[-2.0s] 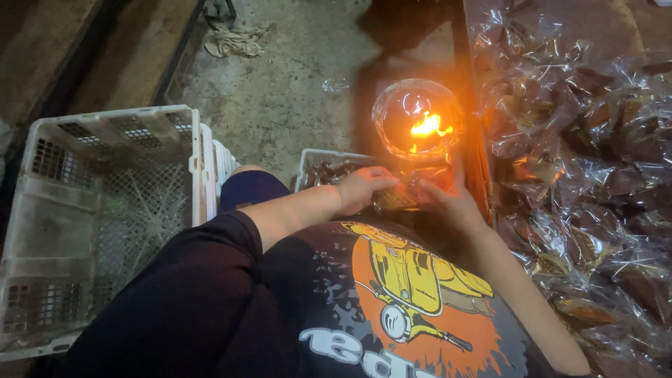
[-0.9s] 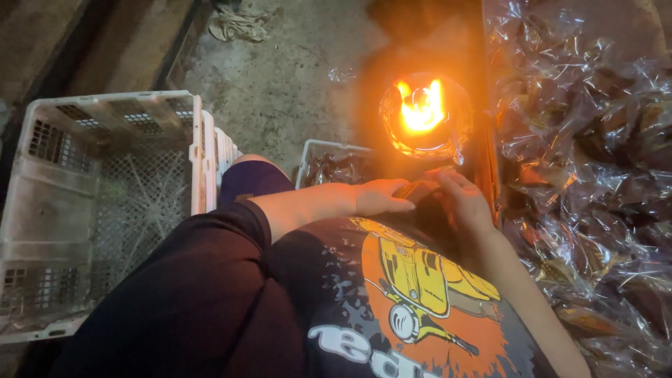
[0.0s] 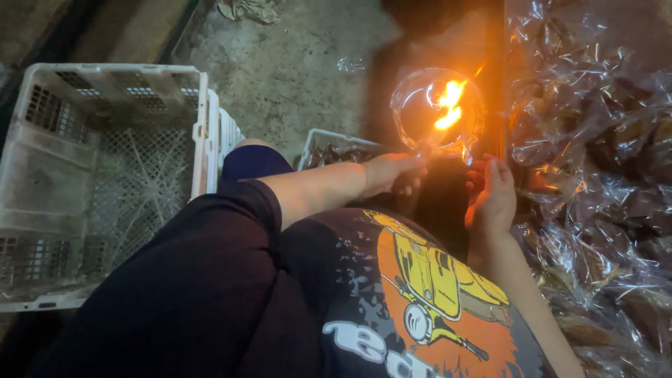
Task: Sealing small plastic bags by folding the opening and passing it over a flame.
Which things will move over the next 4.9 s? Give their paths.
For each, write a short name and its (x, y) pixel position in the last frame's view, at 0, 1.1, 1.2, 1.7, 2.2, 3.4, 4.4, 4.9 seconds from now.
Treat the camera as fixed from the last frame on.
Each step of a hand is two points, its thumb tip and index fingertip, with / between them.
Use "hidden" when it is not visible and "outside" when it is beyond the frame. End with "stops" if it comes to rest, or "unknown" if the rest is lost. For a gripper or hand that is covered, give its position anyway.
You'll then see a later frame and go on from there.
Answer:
white perforated plastic crate: (107, 184) (107, 184) (107, 184) (107, 184) (96, 179) (94, 174) (105, 170) (104, 173)
small filled clear plastic bag: (416, 166) (410, 194) (396, 197) hidden hidden hidden hidden hidden
left hand: (428, 162)/(422, 173) (420, 186)/(417, 175) (406, 181)/(403, 179) (261, 134)/(249, 108) (211, 153)/(206, 153) (212, 150)/(204, 149) (212, 134)/(200, 137) (209, 132)/(189, 111)
right hand: (495, 163)/(491, 159) (441, 170)/(438, 177) (441, 171)/(439, 178) (507, 184)/(498, 170) (400, 234)/(403, 248) (403, 247)/(418, 254) (413, 236)/(426, 246) (413, 237)/(424, 248)

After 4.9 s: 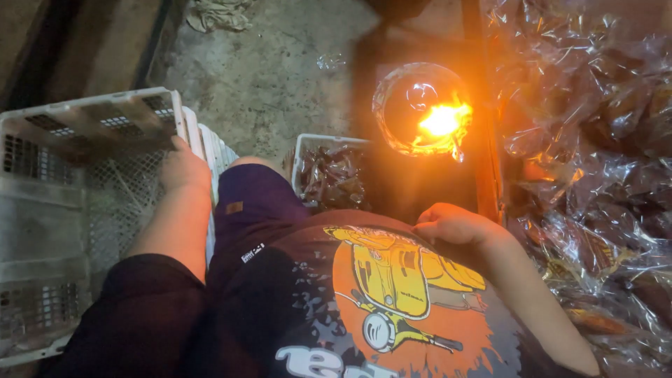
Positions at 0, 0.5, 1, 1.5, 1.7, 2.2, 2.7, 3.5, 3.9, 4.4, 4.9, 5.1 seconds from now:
small filled clear plastic bag: hidden hidden hidden hidden hidden (539, 177) (535, 167) (400, 183) (407, 192) (402, 191) (412, 191) (407, 179)
left hand: (196, 160)/(172, 142) (198, 158)/(171, 144) (198, 157)/(170, 145) (197, 158)/(170, 144) (197, 157)/(171, 145) (196, 157)/(171, 145) (251, 151)/(226, 125) (393, 180)/(388, 168) (389, 176)/(387, 175) (392, 182)/(390, 164) (417, 216)/(409, 186) (414, 182)/(405, 195)
right hand: (416, 245)/(429, 255) (413, 244)/(426, 255) (414, 246)/(428, 255) (411, 242)/(430, 251) (408, 246)/(428, 257) (475, 178)/(480, 183) (565, 151)/(563, 151) (405, 179)/(413, 172) (444, 160)/(459, 148) (445, 158)/(443, 159) (402, 180)/(402, 184) (474, 149)/(464, 146)

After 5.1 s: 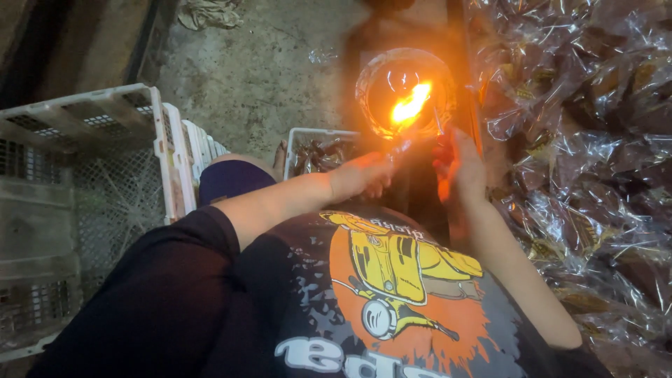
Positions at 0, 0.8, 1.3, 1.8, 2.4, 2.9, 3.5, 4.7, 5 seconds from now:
small filled clear plastic bag: hidden hidden (507, 113) (511, 111) (392, 157) (382, 162) (395, 167) (386, 170) (391, 172)
left hand: (397, 165)/(390, 179) (388, 170)/(378, 132) (373, 164)/(352, 148) (369, 171)/(365, 164) (375, 158)/(373, 143) (381, 167)/(380, 147) (376, 161)/(373, 160) (392, 198)/(382, 165) (393, 200)/(389, 169)
right hand: (456, 130)/(448, 129) (378, 157)/(381, 156) (479, 126)/(495, 116) (502, 125)/(521, 111) (416, 147)/(431, 138) (395, 161)/(399, 161) (421, 143)/(449, 111) (438, 134)/(435, 143) (394, 155)/(390, 160)

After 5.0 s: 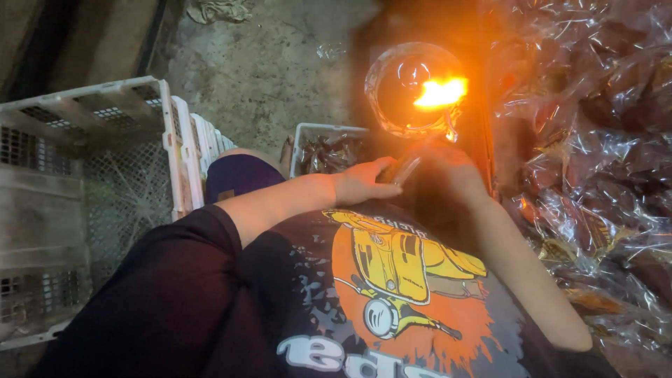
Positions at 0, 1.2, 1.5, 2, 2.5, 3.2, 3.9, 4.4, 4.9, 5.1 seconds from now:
small filled clear plastic bag: (401, 170) (388, 166) (375, 163) hidden hidden hidden hidden hidden hidden hidden
small filled clear plastic bag: hidden hidden hidden (547, 112) (550, 105) (379, 164) (400, 171) (394, 172) (406, 168) (396, 150)
left hand: (402, 198)/(398, 167) (395, 162)/(384, 136) (382, 157)/(364, 141) (382, 165)/(386, 158) (384, 165)/(384, 159) (391, 169)/(383, 146) (386, 163)/(380, 165) (394, 178)/(396, 155) (408, 177)/(403, 178) (403, 138)/(403, 151)
right hand: (405, 153)/(400, 158) (407, 164)/(411, 169) (491, 128)/(503, 119) (529, 122)/(544, 110) (546, 115)/(564, 110) (373, 171)/(379, 155) (409, 135)/(402, 142) (392, 156)/(392, 179) (431, 144)/(432, 141) (459, 128)/(454, 127)

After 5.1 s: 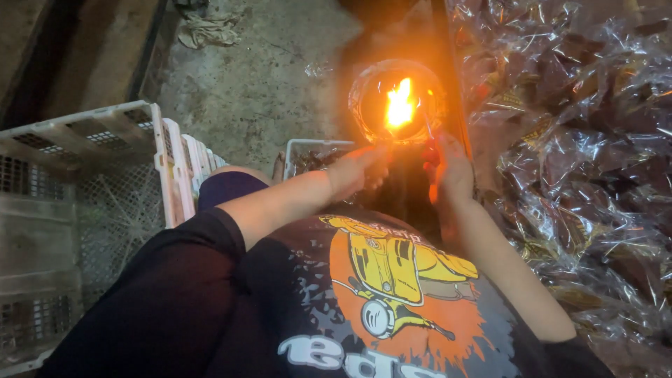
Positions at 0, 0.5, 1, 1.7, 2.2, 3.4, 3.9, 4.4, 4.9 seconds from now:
small filled clear plastic bag: (382, 160) (387, 172) (365, 180) hidden hidden hidden hidden hidden hidden
small filled clear plastic bag: hidden hidden hidden (421, 164) (387, 175) (383, 176) (378, 161) (388, 158) hidden
left hand: (388, 147)/(389, 160) (393, 178)/(390, 169) (375, 166)/(364, 158) (374, 165)/(368, 144) (373, 169)/(367, 166) (395, 196)/(387, 174) (389, 145)/(390, 160) (377, 163)/(373, 143) (366, 165)/(346, 154)
right hand: (440, 136)/(436, 135) (396, 151)/(393, 162) (436, 140)/(438, 141) (438, 152)/(439, 154) (404, 148)/(412, 129) (399, 154)/(403, 147) (444, 136)/(441, 138) (389, 159)/(395, 161) (497, 131)/(521, 121)

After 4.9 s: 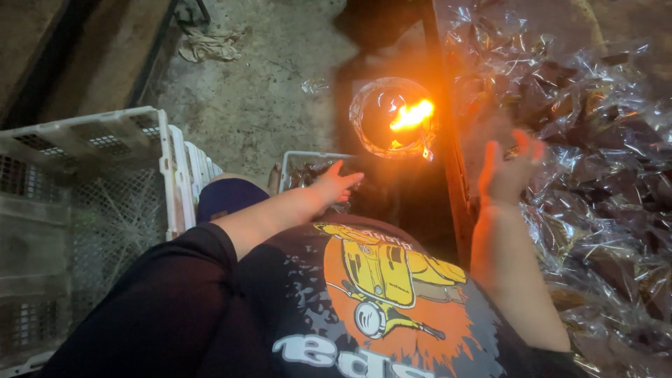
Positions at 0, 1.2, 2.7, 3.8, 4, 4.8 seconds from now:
small filled clear plastic bag: (514, 160) (379, 183) (369, 185) (387, 177) (388, 170) hidden
left hand: (363, 175)/(343, 164) (375, 180)/(366, 156) (365, 170)/(358, 157) (401, 172)/(397, 174) (387, 168)/(385, 156) (364, 184)/(354, 179)
right hand: (485, 144)/(506, 136) (383, 173)/(399, 145) (382, 185)/(385, 187) (414, 154)/(408, 160) (397, 158)/(389, 178) (480, 172)/(482, 159)

